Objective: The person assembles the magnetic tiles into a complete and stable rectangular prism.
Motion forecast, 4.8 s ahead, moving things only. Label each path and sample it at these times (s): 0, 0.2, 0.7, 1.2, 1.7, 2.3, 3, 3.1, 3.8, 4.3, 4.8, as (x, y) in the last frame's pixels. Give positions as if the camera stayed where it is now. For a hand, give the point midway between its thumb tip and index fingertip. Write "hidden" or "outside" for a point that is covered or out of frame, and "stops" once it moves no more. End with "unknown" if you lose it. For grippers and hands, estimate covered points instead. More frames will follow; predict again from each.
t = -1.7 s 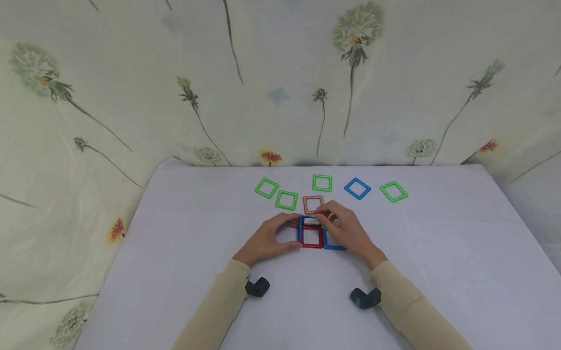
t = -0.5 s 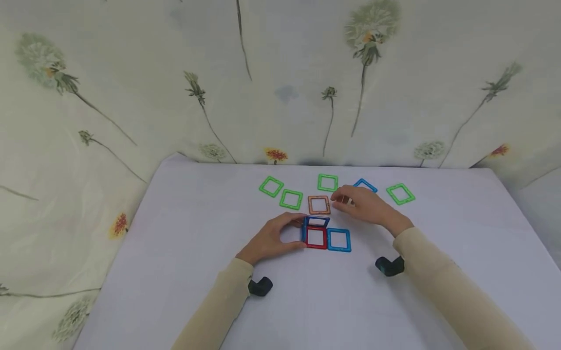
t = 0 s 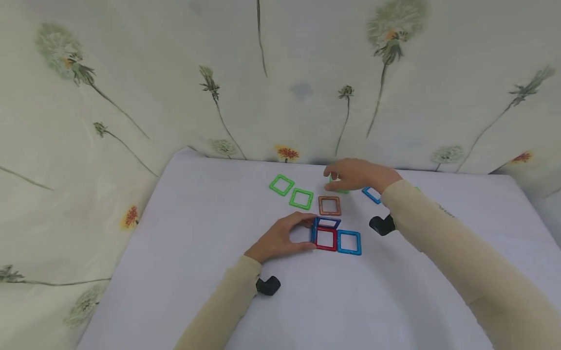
green square magnetic tile: (281, 185) (281, 185) (281, 185) (285, 183) (304, 179) (305, 179) (313, 175) (316, 174) (318, 176) (320, 179) (327, 184)
right hand: (334, 183) (316, 177) (302, 188) (301, 184) (317, 179) (316, 182) (325, 181) (328, 181) (330, 183) (334, 184) (341, 187)

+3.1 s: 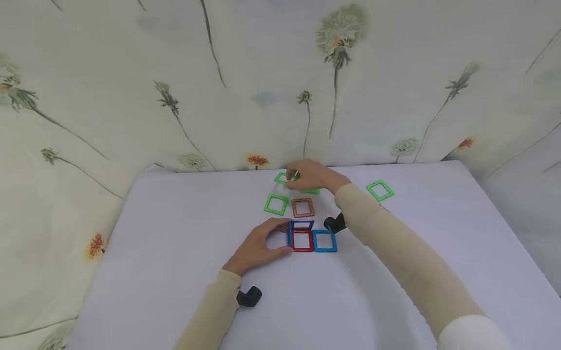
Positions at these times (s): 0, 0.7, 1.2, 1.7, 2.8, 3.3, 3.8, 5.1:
green square magnetic tile: (285, 178) (287, 179) (289, 182) (297, 186) (322, 197) (324, 210) (326, 216) (325, 224)
right hand: (298, 183) (300, 185) (303, 185) (310, 188) (337, 194) (339, 206) (341, 213) (341, 222)

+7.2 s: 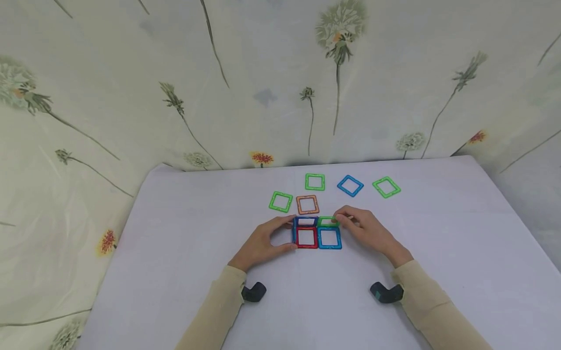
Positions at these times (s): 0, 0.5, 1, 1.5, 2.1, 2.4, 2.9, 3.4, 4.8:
green square magnetic tile: (387, 187) (387, 187) (387, 187) (387, 186) (386, 187) (386, 188) (391, 192) (386, 199) (369, 217)
right hand: (343, 217) (358, 205) (392, 185) (394, 180) (391, 182) (391, 183) (394, 187) (391, 193) (375, 212)

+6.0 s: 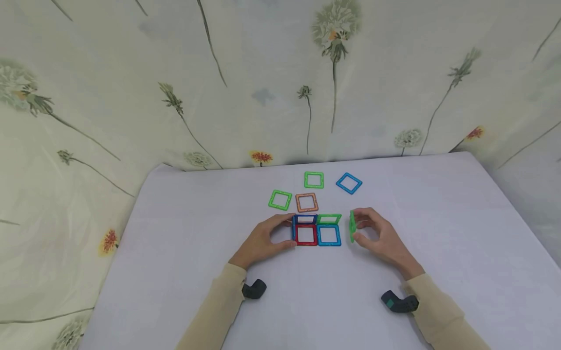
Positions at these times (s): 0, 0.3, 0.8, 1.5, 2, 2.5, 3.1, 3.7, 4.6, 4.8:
left hand: (305, 228) (306, 228) (306, 228) (306, 227) (306, 227) (306, 227) (306, 227) (306, 226) (294, 212) (289, 206)
right hand: (360, 223) (357, 225) (355, 227) (354, 227) (353, 228) stops

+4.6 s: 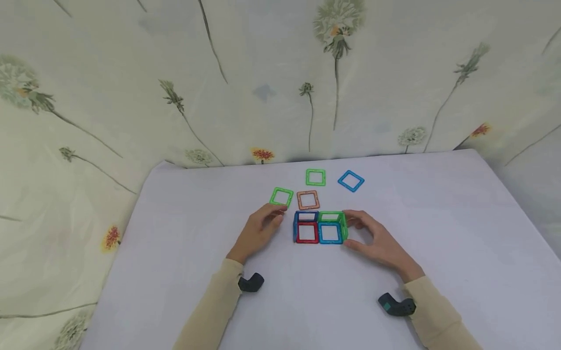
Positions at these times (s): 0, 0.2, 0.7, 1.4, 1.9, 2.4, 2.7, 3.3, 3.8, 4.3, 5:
green square magnetic tile: (281, 197) (281, 197) (281, 197) (282, 198) (281, 197) (278, 196) (277, 196) (274, 194) (274, 199) (277, 210) (287, 229)
left hand: (295, 211) (290, 204) (286, 188) (288, 189) (287, 189) (284, 188) (283, 187) (277, 188) (276, 194) (278, 206) (287, 225)

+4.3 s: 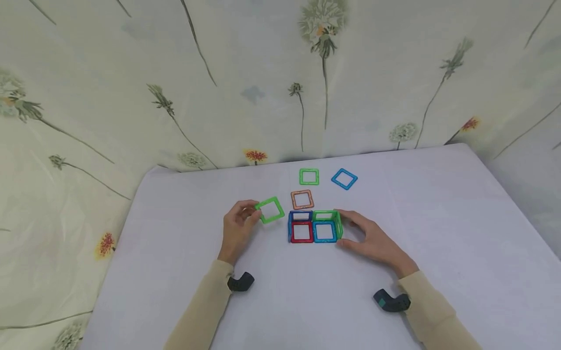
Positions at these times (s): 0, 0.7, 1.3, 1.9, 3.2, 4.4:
green square magnetic tile: (270, 210) (280, 229) (294, 240) stops
left hand: (271, 207) (281, 225) (295, 237) (300, 242) (302, 238) (300, 235)

